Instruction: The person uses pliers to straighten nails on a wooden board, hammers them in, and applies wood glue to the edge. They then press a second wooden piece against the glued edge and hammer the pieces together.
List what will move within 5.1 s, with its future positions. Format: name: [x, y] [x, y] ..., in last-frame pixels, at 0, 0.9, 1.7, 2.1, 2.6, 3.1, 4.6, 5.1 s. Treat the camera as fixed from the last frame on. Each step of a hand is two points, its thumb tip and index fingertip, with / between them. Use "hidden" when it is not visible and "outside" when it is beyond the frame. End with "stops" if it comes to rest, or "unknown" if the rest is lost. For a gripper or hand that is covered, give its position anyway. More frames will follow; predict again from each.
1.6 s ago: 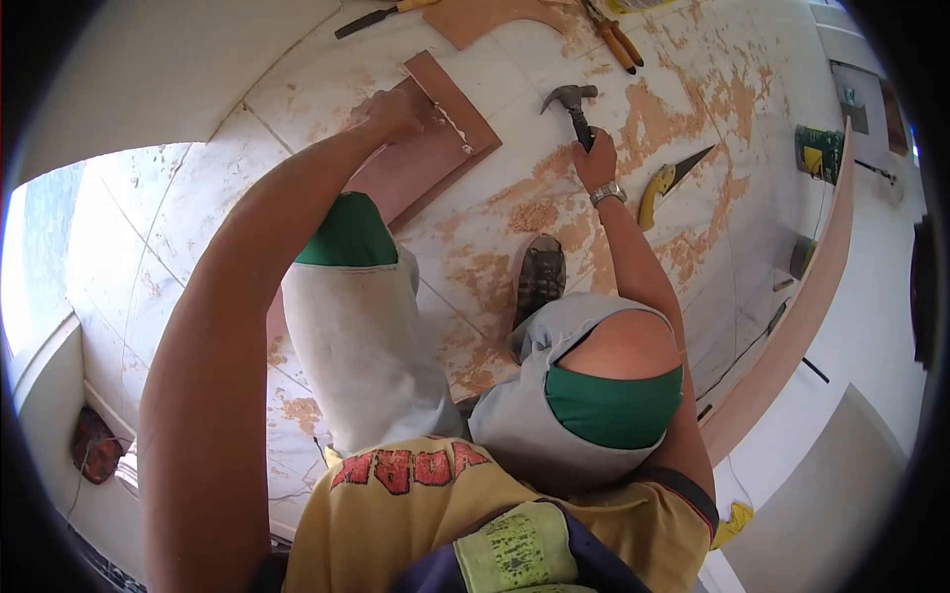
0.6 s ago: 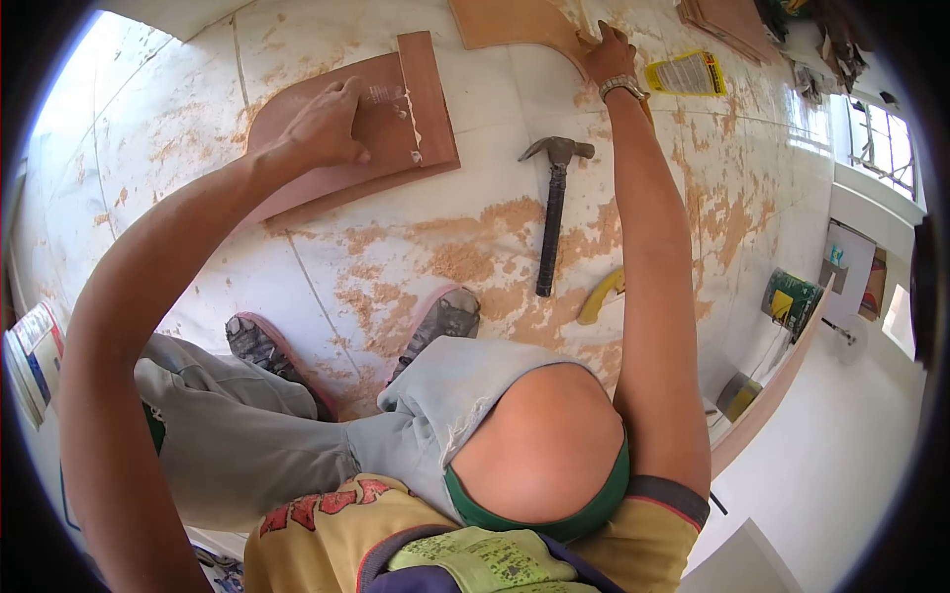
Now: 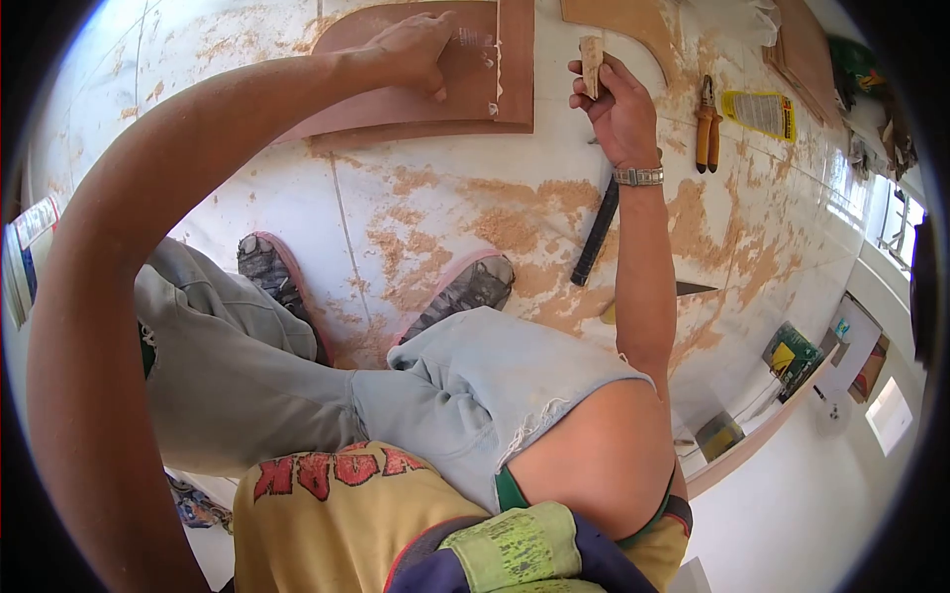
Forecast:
long plywood board with end strip: [364, 101] [357, 113] [362, 110] [362, 110] [364, 108] [372, 110] [325, 85] [325, 70]
small wooden glue stick: [591, 67] [503, 70] [523, 122] [507, 77] [514, 124] [519, 74] [637, 185] [521, 46]
left hand: [436, 91]/[445, 35] [434, 90]/[440, 36] [433, 88]/[440, 32] [435, 88]/[443, 33] [435, 89]/[443, 34] [438, 88]/[444, 35] [405, 38]/[401, 44] [425, 104]/[430, 23]
right hand: [609, 62]/[583, 52] [513, 74]/[506, 57] [533, 133]/[528, 108] [522, 81]/[506, 64] [525, 130]/[508, 116] [533, 78]/[517, 61] [635, 189]/[646, 170] [529, 52]/[520, 31]

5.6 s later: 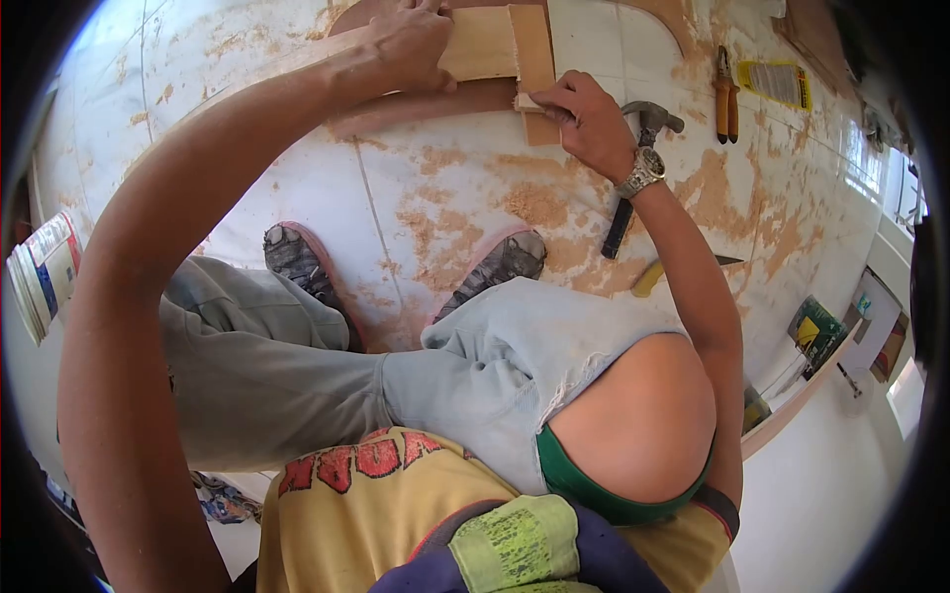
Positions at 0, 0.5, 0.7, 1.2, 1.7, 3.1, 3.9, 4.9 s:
long plywood board with end strip: [341, 56] [335, 55] [362, 49] [353, 50] [339, 61] [321, 60] [322, 32] [337, 40]
small wooden glue stick: [537, 105] [536, 85] [650, 69] [710, 21] [714, 36] stops
left hand: [446, 76]/[439, 10] [443, 81]/[440, 11] [447, 78]/[448, 9] [449, 79]/[450, 5] [447, 74]/[440, 11] [431, 88]/[440, 8] [437, 19]/outside [435, 23]/outside
right hand: [552, 111]/[534, 97] [552, 84]/[534, 68] [657, 71]/[641, 57] [713, 20]/[709, 18] [540, 46]/[507, 13] [558, 77]/[527, 66] [515, 71]/outside [512, 57]/[535, 14]

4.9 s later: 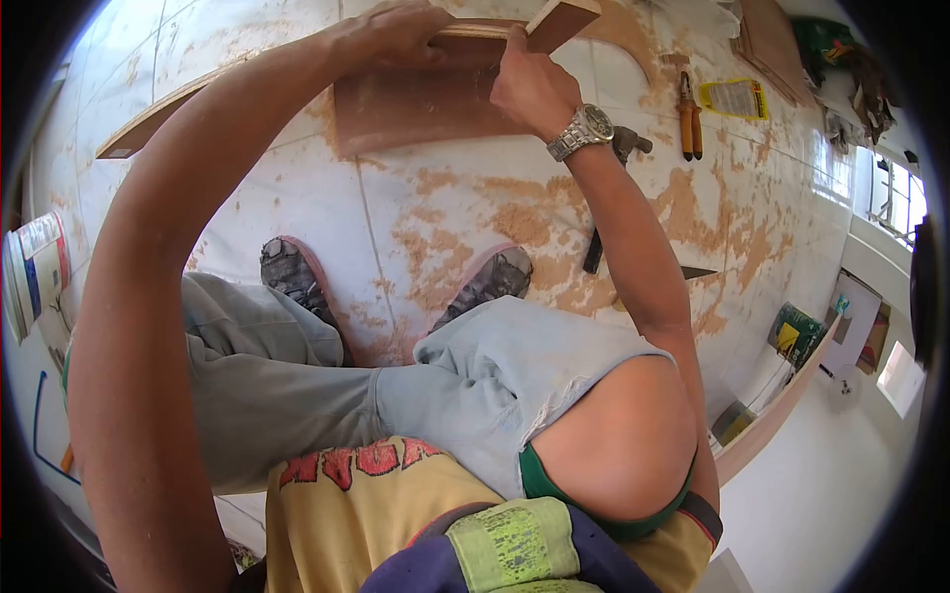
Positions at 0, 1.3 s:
long plywood board with end strip: [353, 62] [333, 58]
left hand: [440, 53]/[444, 28] [452, 85]/[462, 23]
right hand: [506, 84]/[524, 48] [524, 50]/[499, 32]

